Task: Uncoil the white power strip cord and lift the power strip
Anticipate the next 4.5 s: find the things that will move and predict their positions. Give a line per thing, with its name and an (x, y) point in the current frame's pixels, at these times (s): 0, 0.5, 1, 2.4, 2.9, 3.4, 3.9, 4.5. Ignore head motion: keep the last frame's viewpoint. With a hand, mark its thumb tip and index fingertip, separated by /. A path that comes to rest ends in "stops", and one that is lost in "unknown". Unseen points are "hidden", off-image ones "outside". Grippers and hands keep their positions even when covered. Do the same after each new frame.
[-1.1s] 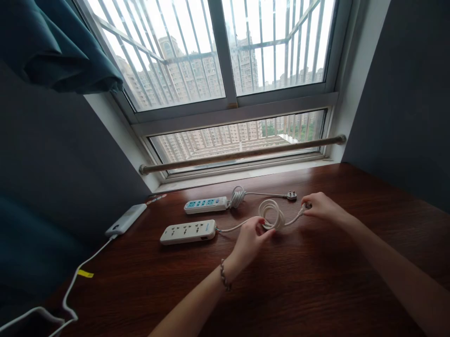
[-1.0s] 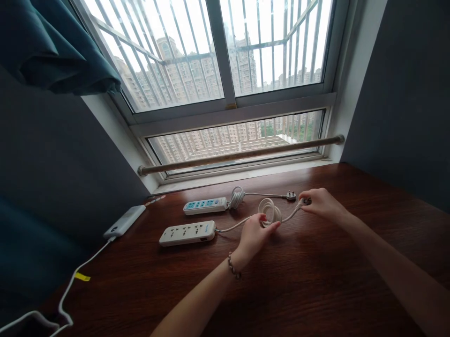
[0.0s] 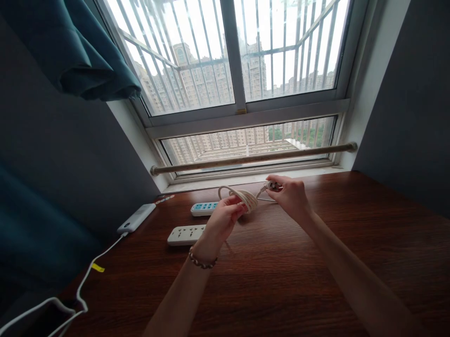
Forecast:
white power strip with cord: (191, 235) (191, 234) (192, 234) (193, 233) (200, 227) (199, 226) (198, 225) (208, 234)
left hand: (247, 206)/(250, 197) (245, 208)/(252, 204) (255, 211)/(260, 209) (248, 219)/(246, 221) (247, 218)/(244, 219) (245, 215)/(242, 216) (243, 216)/(240, 218) (229, 203)/(230, 199)
right hand: (270, 189)/(266, 181) (263, 199)/(263, 190) (252, 204)/(252, 199) (258, 217)/(249, 206) (258, 212)/(252, 210) (252, 216)/(250, 205) (256, 213)/(254, 205) (254, 207)/(257, 205)

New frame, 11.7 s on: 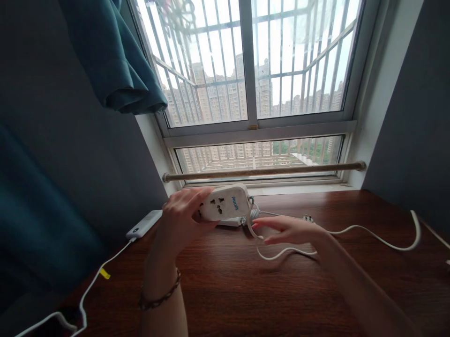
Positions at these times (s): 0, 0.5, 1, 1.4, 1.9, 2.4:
white power strip with cord: (214, 205) (226, 223) (235, 240) (244, 179) (219, 185) (205, 184)
left hand: (214, 215)/(214, 193) (228, 200)/(245, 217) (240, 226)/(260, 216) (251, 209)/(256, 200) (216, 190)/(216, 183) (203, 188)/(204, 182)
right hand: (265, 247)/(250, 228) (266, 222)/(265, 223) (275, 220)/(271, 185) (271, 192)/(263, 201) (270, 211)/(257, 218) (290, 195)/(286, 203)

